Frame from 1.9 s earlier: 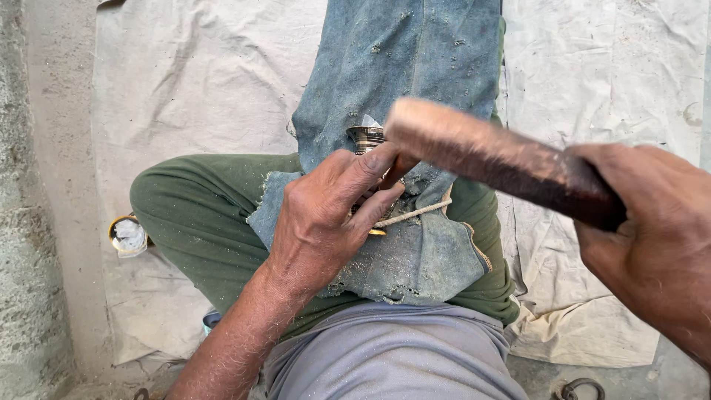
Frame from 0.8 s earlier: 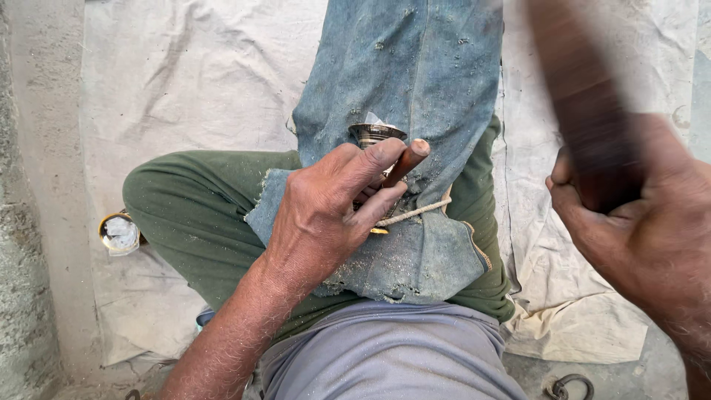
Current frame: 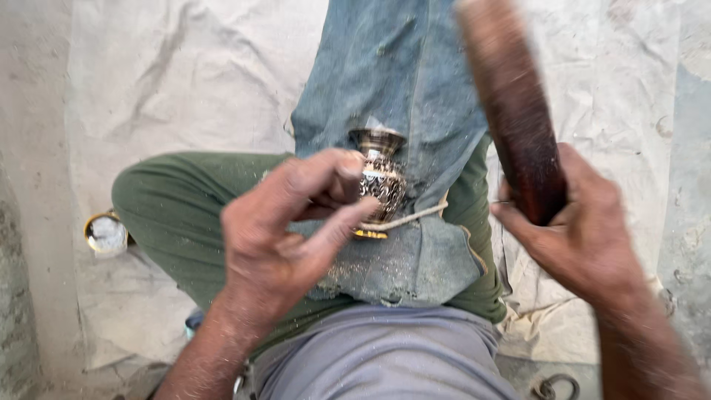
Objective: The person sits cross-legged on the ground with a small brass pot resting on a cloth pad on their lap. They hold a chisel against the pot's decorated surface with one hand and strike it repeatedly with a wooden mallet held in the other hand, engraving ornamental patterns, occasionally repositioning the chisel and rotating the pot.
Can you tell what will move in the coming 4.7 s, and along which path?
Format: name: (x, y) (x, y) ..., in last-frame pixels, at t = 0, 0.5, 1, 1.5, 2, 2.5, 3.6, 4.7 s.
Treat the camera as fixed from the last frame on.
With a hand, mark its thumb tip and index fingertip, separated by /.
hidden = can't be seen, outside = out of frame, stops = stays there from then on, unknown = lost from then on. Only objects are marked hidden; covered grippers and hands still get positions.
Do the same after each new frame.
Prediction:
dark wooden mallet stick: (514, 111) (487, 180) (589, 173) (667, 220) (580, 224) (575, 226) (661, 208) (591, 225)
chisel with brown handle: (347, 180) (340, 174) (412, 183) (432, 191) stops
left hand: (374, 200)/(366, 150) (345, 199)/(339, 149) (408, 211)/(422, 163) (420, 216)/(446, 172) (422, 215)/(448, 176) (423, 215)/(447, 174) (417, 213)/(443, 168) (422, 214)/(445, 168)
right hand: (489, 217)/(495, 178) (427, 247)/(439, 207) (482, 249)/(506, 209) (573, 286)/(599, 262) (556, 272)/(587, 252) (549, 277)/(580, 262) (577, 269)/(607, 257) (579, 283)/(616, 258)

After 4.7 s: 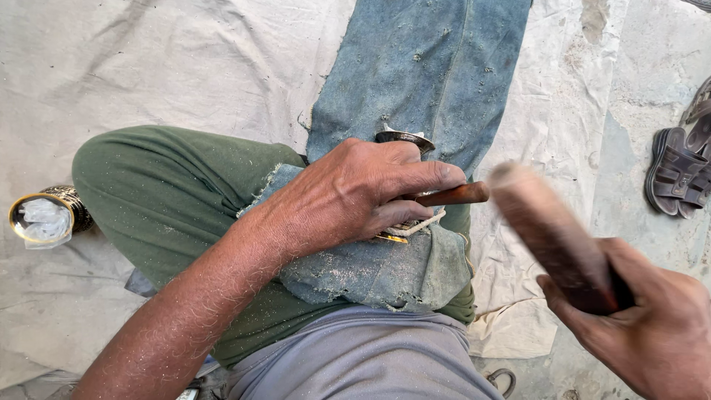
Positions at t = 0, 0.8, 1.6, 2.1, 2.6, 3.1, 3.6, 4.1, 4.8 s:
dark wooden mallet stick: (555, 239) (608, 231) (640, 237) (607, 257) (689, 267) (602, 273) (612, 328) (625, 230) (658, 105)
chisel with brown handle: (447, 196) (445, 199) (443, 199) (444, 203) (443, 203) (443, 175) (415, 146) (403, 123) (441, 143)
left hand: (430, 220)/(460, 178) (429, 218)/(460, 182) (425, 216)/(458, 177) (425, 217)/(460, 181) (429, 220)/(463, 183) (433, 211)/(457, 155) (424, 181)/(430, 124) (407, 159)/(413, 100) (428, 184)/(459, 117)
right hand: (544, 289)/(574, 268) (556, 286)/(579, 268) (575, 297)/(605, 272) (565, 297)/(593, 279) (565, 306)/(593, 277) (496, 265)/(528, 237) (537, 287)/(575, 275) (557, 245)/(582, 226) (616, 197)/(621, 169)

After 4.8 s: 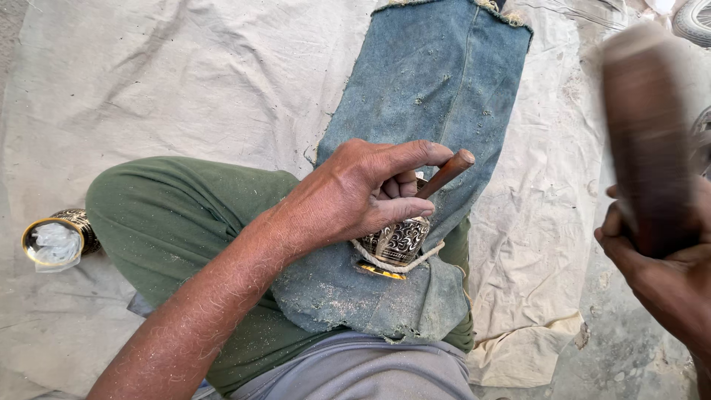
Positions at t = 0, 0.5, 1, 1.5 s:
dark wooden mallet stick: (652, 144) (684, 131) (582, 187) (584, 175)
right hand: (613, 232)/(618, 205) (617, 237)/(625, 235) (612, 247)/(624, 224) (603, 240)/(616, 215)

